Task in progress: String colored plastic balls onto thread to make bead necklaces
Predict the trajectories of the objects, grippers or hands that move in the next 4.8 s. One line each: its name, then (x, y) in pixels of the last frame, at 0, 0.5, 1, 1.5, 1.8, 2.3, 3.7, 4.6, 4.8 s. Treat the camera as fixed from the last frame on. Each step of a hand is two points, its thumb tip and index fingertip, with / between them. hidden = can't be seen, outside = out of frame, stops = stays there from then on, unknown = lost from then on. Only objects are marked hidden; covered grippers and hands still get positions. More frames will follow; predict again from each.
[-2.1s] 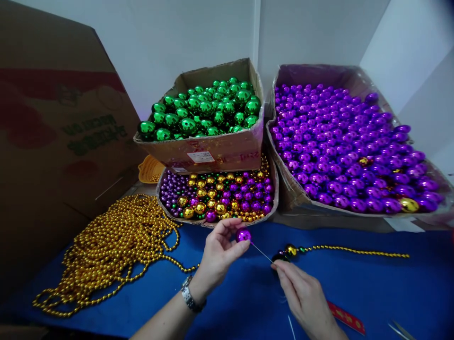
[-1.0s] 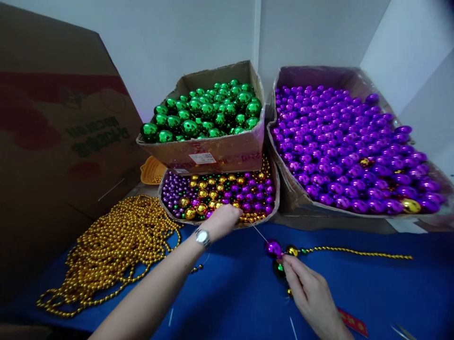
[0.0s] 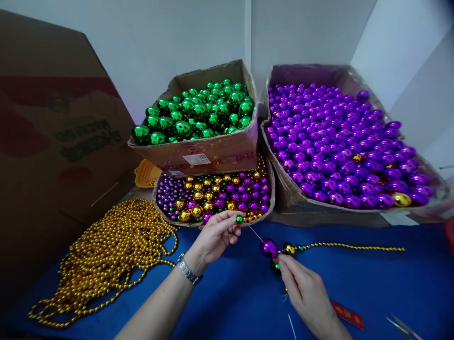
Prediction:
long threading needle: (255, 233) (255, 234) (253, 237) (252, 240) (258, 236) (258, 227) (252, 240) (245, 226) (243, 227)
medium purple ball: (269, 248) (268, 249) (267, 251) (264, 252) (268, 248) (273, 246) (269, 255) (271, 258) (270, 259)
small green bead: (239, 219) (238, 220) (238, 222) (238, 221) (252, 228) (264, 234) (258, 246) stops
medium gold ball: hidden hidden hidden hidden (245, 217) (246, 210) (241, 231) (253, 237) (251, 237)
left hand: (238, 218)/(243, 215) (236, 217)/(244, 218) (237, 221)/(238, 218) (237, 220)/(238, 217) (242, 217)/(243, 213) (251, 212)/(250, 205) (246, 234)/(238, 222) (173, 200)/(176, 199) (176, 200)/(178, 197)
right hand: (284, 267)/(274, 262) (283, 267)/(273, 262) (283, 269)/(272, 263) (280, 270)/(269, 264) (281, 267)/(272, 262) (285, 265)/(276, 262) (283, 268)/(276, 247) stops

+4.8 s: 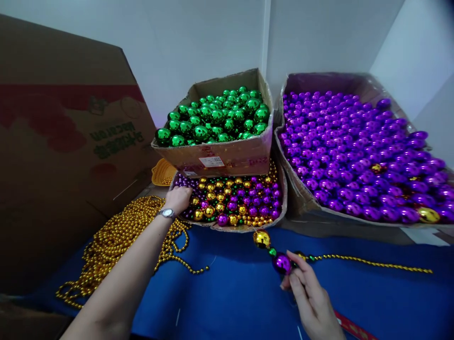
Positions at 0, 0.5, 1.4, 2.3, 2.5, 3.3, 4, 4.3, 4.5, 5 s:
long threading needle: (255, 230) (243, 233) (244, 248) (270, 243) (266, 233) (248, 263) (252, 263) (260, 267) (261, 268) (265, 271)
medium purple ball: (282, 263) (275, 265) (269, 280) (272, 289) stops
small green bead: (272, 252) (263, 255) (261, 272) hidden hidden hidden hidden hidden hidden hidden
medium gold ball: (262, 240) (251, 242) (255, 262) (273, 270) (271, 272) (275, 308) stops
small purple bead: hidden (231, 219) (247, 252) hidden hidden hidden hidden hidden (273, 293) (273, 293)
large green ball: hidden hidden hidden hidden (207, 120) (228, 228) (231, 231) (244, 245) (245, 246) (246, 251)
left hand: (190, 198)/(192, 196) (230, 219)/(233, 213) (246, 243)/(245, 249) (216, 135)/(208, 126) (219, 129)/(211, 118) (225, 221)/(228, 217) (229, 227)/(227, 219) (253, 254)/(241, 230) (253, 256)/(241, 232) (256, 266)/(242, 235)
right hand: (294, 277)/(288, 254) (289, 278)/(281, 256) (286, 293)/(271, 265) (281, 266)/(268, 260) (278, 271)/(268, 256) (277, 301)/(263, 282) (279, 300)/(265, 282) (278, 294)/(265, 277) (280, 296)/(268, 278) (281, 293)/(270, 278)

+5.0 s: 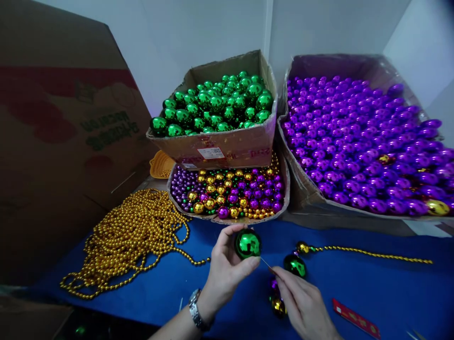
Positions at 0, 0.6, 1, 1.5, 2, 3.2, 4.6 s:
long threading needle: (267, 263) (265, 265) (265, 265) (254, 233) (255, 232) (251, 240) (311, 262)
large green ball: (248, 245) (244, 246) (244, 247) (268, 252) (271, 254) (265, 254) (310, 280)
left hand: (258, 260)/(243, 229) (257, 262)/(242, 230) (257, 264)/(242, 232) (250, 212)/(253, 211) (258, 214)/(256, 209) (245, 227)/(249, 226) (314, 299)/(313, 264)
right hand: (283, 285)/(271, 271) (281, 284)/(269, 274) (279, 283)/(268, 272) (285, 280)/(274, 269) (287, 281)/(275, 270) (283, 283)/(272, 268) (320, 266)/(310, 264)

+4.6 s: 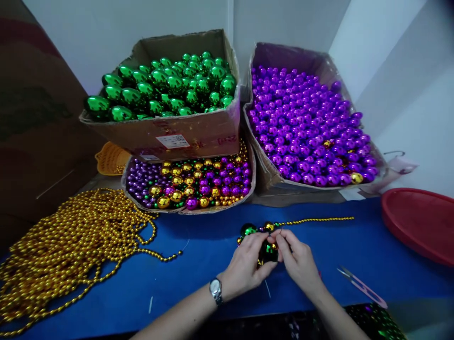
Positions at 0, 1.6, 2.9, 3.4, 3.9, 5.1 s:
long threading needle: (272, 236) (297, 220) (240, 236) (243, 239) (244, 230) (241, 244)
large green ball: (268, 250) (206, 245) stops
medium purple ball: hidden hidden (219, 212) (227, 221) (199, 204) (220, 230)
left hand: (275, 266)/(274, 238) (207, 211)/(215, 203) (216, 211)/(215, 202) (231, 225)/(225, 210) (201, 206)/(196, 196) (226, 230)/(223, 221)
right hand: (278, 238)/(271, 238) (315, 228)/(305, 222) (260, 261)/(249, 257) (259, 258)/(249, 256) (265, 255)/(256, 250) (260, 258)/(250, 254)

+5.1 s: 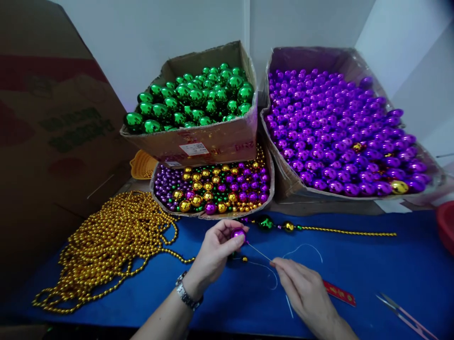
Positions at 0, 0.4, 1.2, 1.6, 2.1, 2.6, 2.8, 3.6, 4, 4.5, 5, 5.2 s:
long threading needle: (260, 252) (260, 254) (261, 255) (261, 257) (249, 235) (248, 234) (250, 228) (248, 232) (254, 239) (253, 223) (250, 228) (248, 229)
medium purple ball: (239, 236) (240, 237) (241, 240) (240, 240) (265, 252) (264, 250) (265, 245) (263, 248) (262, 248) (269, 244) (266, 247) (266, 248)
small green bead: hidden hidden hidden hidden hidden hidden (232, 198) (235, 217) (248, 233) (261, 232) (257, 236) (257, 237)
left hand: (245, 237)/(242, 227) (247, 240)/(243, 229) (249, 248)/(244, 228) (248, 246)/(244, 231) (231, 208)/(234, 203) (226, 197)/(229, 195) (230, 198)/(236, 194) (234, 217)/(238, 211) (249, 230)/(250, 215) (250, 208)/(250, 203) (233, 210)/(237, 203) (228, 210)/(235, 203)

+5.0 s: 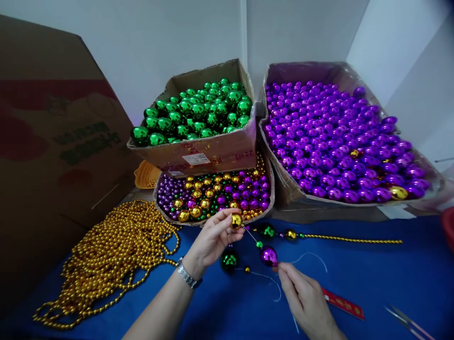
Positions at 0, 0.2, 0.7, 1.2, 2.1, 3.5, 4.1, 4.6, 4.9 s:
long threading needle: (252, 236) (251, 237) (250, 240) (253, 244) (252, 250) (234, 234) (236, 236) (247, 246) (250, 230)
medium purple ball: (269, 256) (268, 257) (267, 259) (267, 258) (269, 266) (263, 266) (267, 264) (270, 264) (265, 245)
small green bead: (260, 245) (259, 246) (257, 248) (257, 249) (258, 256) (254, 255) (256, 254) hidden hidden
medium gold ball: (236, 221) (234, 223) (235, 226) (245, 238) (241, 239) (243, 243) (244, 244) (257, 255) (259, 243)
small purple bead: hidden hidden hidden hidden hidden (212, 214) (228, 232) (250, 250) hidden
left hand: (234, 219)/(239, 211) (230, 219)/(236, 212) (232, 221)/(237, 214) (248, 243)/(248, 227) (244, 243)/(244, 227) (208, 211)/(214, 206) (230, 232)/(234, 227) (247, 242)/(247, 247) (242, 219)/(241, 226)
right hand: (282, 274)/(277, 281) (283, 275)/(277, 281) (284, 277)/(277, 283) (281, 274)/(274, 270) (283, 277)/(275, 255) (275, 270)/(268, 253) (280, 272)/(271, 254) (287, 278)/(272, 252) (268, 252)/(258, 239)

